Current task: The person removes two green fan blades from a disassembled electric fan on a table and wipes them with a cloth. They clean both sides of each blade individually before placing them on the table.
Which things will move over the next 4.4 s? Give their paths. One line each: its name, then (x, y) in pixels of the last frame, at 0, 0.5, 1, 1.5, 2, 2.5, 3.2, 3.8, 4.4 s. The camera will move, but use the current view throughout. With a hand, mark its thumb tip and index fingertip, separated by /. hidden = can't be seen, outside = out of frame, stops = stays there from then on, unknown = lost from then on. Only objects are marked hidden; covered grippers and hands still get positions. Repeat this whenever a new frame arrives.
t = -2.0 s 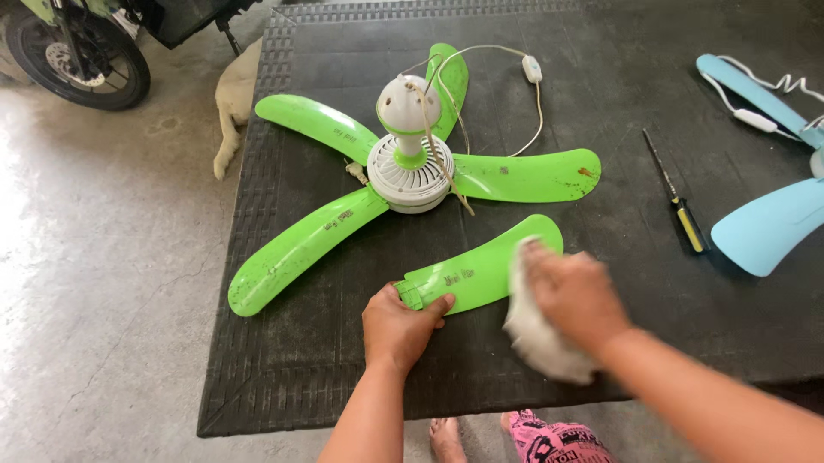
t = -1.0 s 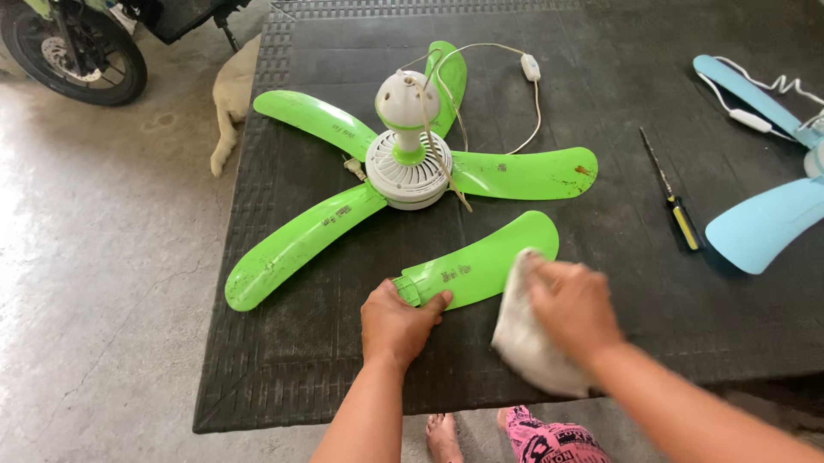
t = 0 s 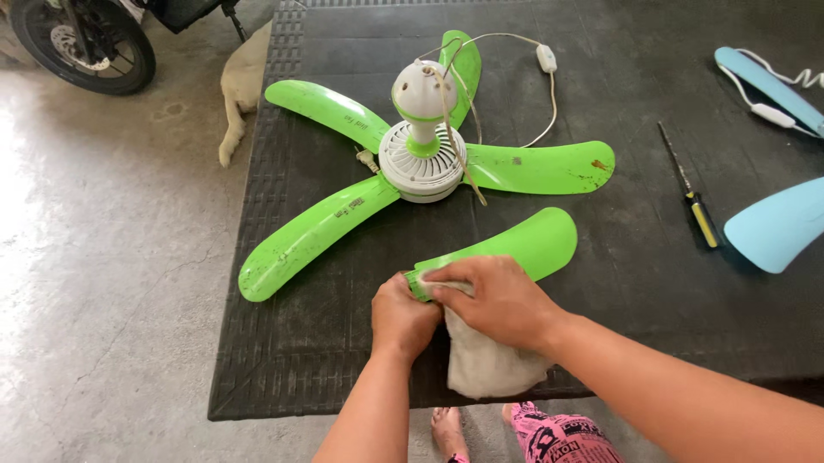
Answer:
detached green fan blade: (494, 257) (498, 265) (492, 269) (491, 265) (495, 266) (512, 258) (519, 261) (514, 256) (514, 271)
off-white cleaning cloth: (487, 347) (474, 300) (534, 283) (560, 277) (570, 276) (615, 285) (462, 332) (500, 353) (529, 310)
left hand: (442, 293)/(431, 286) (447, 295)/(429, 290) (459, 298)/(438, 293) (459, 293)/(439, 288) (459, 294)/(439, 286) (441, 269)/(438, 240) (402, 272)/(447, 267) (431, 271)/(444, 271) (447, 293)/(446, 288)
right hand: (442, 296)/(433, 281) (452, 250)/(450, 236) (517, 234)/(517, 225) (547, 230)/(544, 221) (565, 233)/(557, 218) (618, 230)/(605, 229) (443, 304)/(436, 281) (478, 324)/(464, 302) (520, 268)/(518, 255)

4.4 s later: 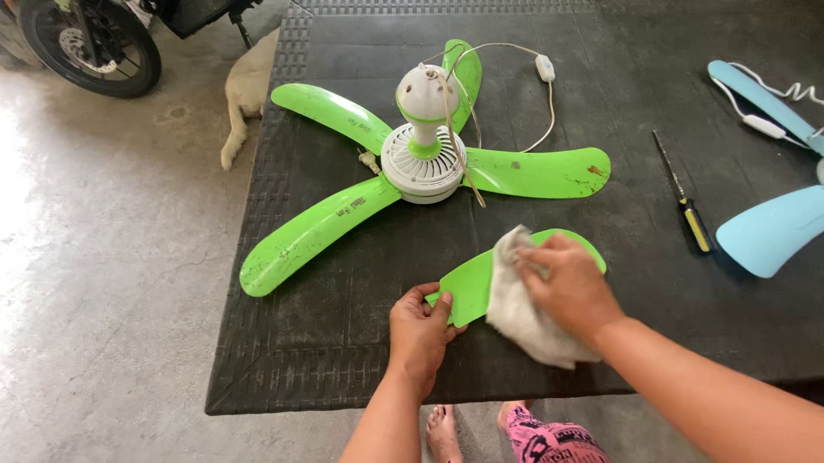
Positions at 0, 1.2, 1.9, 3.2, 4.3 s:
off-white cleaning cloth: (528, 309) (482, 330) (520, 344) (508, 311) (516, 312)
right hand: (518, 267)/(517, 255) (498, 300)/(489, 288) (533, 308)/(516, 294) (513, 263)/(505, 259) (525, 281)/(509, 272)

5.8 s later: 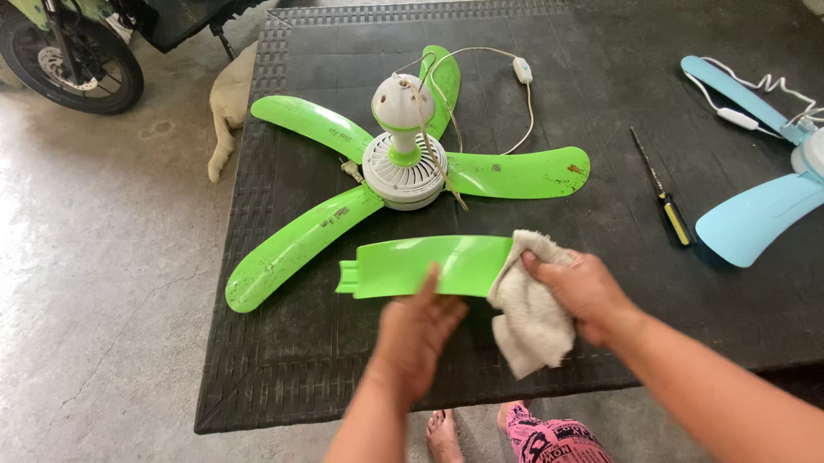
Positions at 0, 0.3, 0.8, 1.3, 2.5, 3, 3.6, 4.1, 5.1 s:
detached green fan blade: (451, 265) (414, 270) (424, 258) (421, 249) (432, 240) (434, 246) (400, 244) (405, 245) (429, 257)
off-white cleaning cloth: (532, 306) (504, 315) (539, 314) (475, 333) (467, 275) (457, 269) (434, 311) (437, 312) (448, 274)
left hand: (429, 268)/(442, 262) (462, 267)/(492, 273) (466, 276)/(466, 264) (371, 239)/(450, 236) (395, 236)/(470, 218) (405, 241)/(478, 229) (365, 241)/(443, 233) (370, 245)/(443, 234) (399, 255)/(470, 244)
right hand: (525, 256)/(517, 262) (501, 265)/(493, 290) (509, 268)/(535, 243) (446, 317)/(445, 293) (441, 261)/(447, 210) (448, 278)/(439, 247) (434, 319)/(419, 279) (434, 323)/(420, 287) (437, 286)/(429, 255)

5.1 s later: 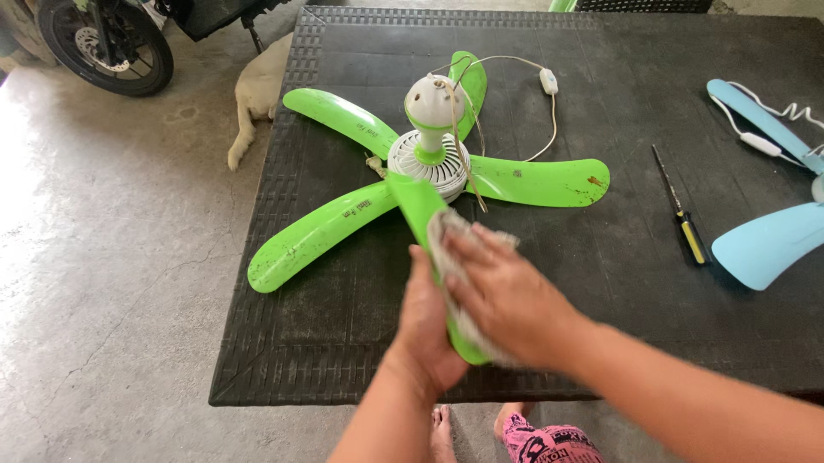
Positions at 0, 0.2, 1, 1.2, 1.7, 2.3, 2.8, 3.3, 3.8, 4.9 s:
detached green fan blade: (444, 255) (445, 255) (397, 222) (414, 223) (399, 226) (421, 235) (420, 235) (421, 232) (429, 243) (461, 299)
off-white cleaning cloth: (463, 273) (461, 273) (487, 348) (475, 298) (450, 323) (462, 294) (453, 304) (448, 309) (440, 303) (460, 248)
left hand: (414, 251)/(487, 244) (415, 241)/(488, 231) (358, 213)/(416, 206) (375, 216)/(437, 207) (361, 228)/(423, 214) (383, 223)/(465, 221) (379, 231)/(447, 219) (380, 231)/(449, 225) (393, 230)/(474, 243) (423, 269)/(493, 299)
right hand: (452, 284)/(444, 253) (453, 289)/(443, 254) (497, 363)/(464, 334) (482, 319)/(455, 278) (453, 340)/(422, 305) (459, 314)/(435, 278) (451, 322)/(429, 290) (450, 336)/(424, 301) (440, 314)/(422, 290) (453, 249)/(441, 223)

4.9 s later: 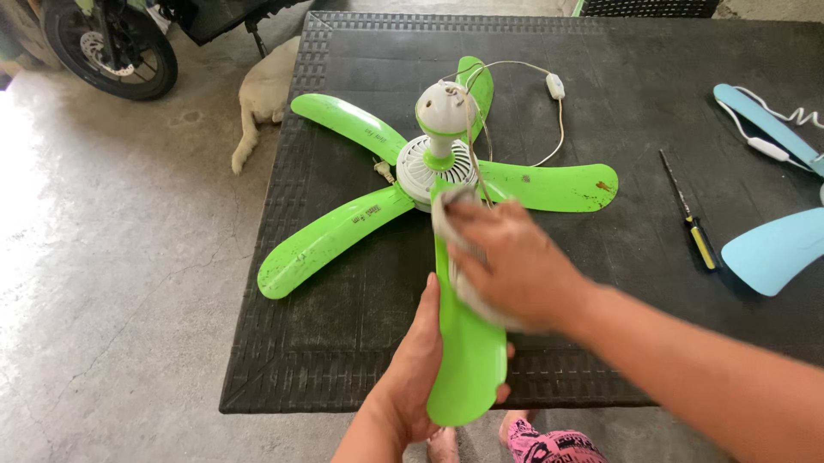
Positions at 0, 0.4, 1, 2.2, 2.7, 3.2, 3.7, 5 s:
detached green fan blade: (469, 306) (443, 297) (435, 296) (430, 319) (429, 335) (435, 335) (435, 324) (561, 304)
off-white cleaning cloth: (469, 255) (524, 220) (534, 249) (554, 285) (584, 262) (556, 309) (559, 289) (572, 258)
left hand: (431, 276)/(501, 306) (404, 278)/(463, 309) (480, 225)/(451, 233) (498, 261)/(474, 267) (492, 276)/(471, 287) (499, 276)/(484, 293) (489, 259)/(471, 272) (514, 219)/(562, 233)
right hand: (462, 256)/(450, 229) (504, 184)/(484, 176) (496, 209)/(505, 198) (504, 247)/(514, 235) (561, 214)/(550, 210) (525, 277)/(497, 249) (544, 248)/(525, 222) (572, 206)/(558, 209)

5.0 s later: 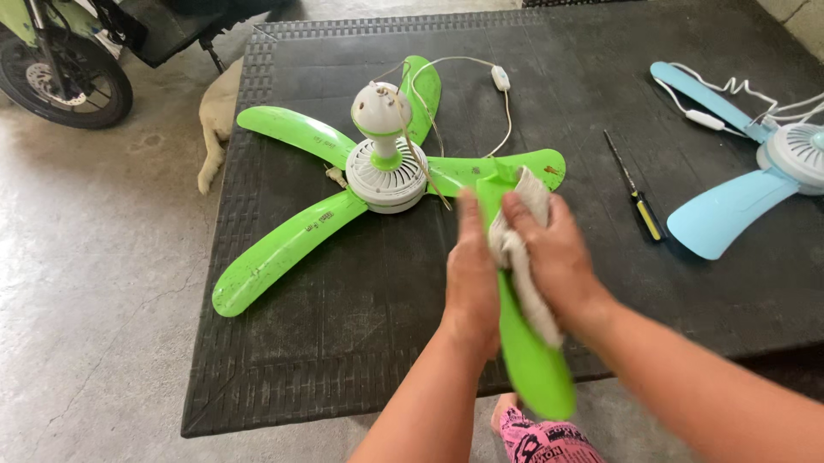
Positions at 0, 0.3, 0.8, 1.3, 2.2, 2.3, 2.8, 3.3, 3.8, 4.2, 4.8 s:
detached green fan blade: (519, 289) (500, 231) (501, 245) (510, 271) (548, 309) (552, 311) (543, 310) (546, 311) (544, 316) (536, 305) (534, 317)
off-white cleaning cloth: (524, 244) (521, 244) (521, 258) (575, 298) (516, 222) (519, 223) (517, 225) (529, 218) (534, 222) (523, 222) (518, 239)
left hand: (466, 212)/(514, 220) (457, 184)/(499, 174) (448, 200)/(501, 190) (493, 219)/(484, 211) (465, 217)/(495, 209) (461, 220)/(492, 211) (464, 218)/(494, 213) (473, 208)/(508, 207) (475, 211)/(510, 211) (461, 206)/(503, 205) (453, 220)/(492, 222)
right hand: (517, 194)/(508, 198) (512, 210)/(528, 189) (510, 238)/(529, 200) (551, 247)/(555, 267) (491, 197)/(491, 183) (498, 183)/(491, 180) (495, 199)/(482, 202) (511, 201)/(498, 195) (517, 196)/(505, 195) (495, 206)/(491, 191) (494, 225)/(485, 214)

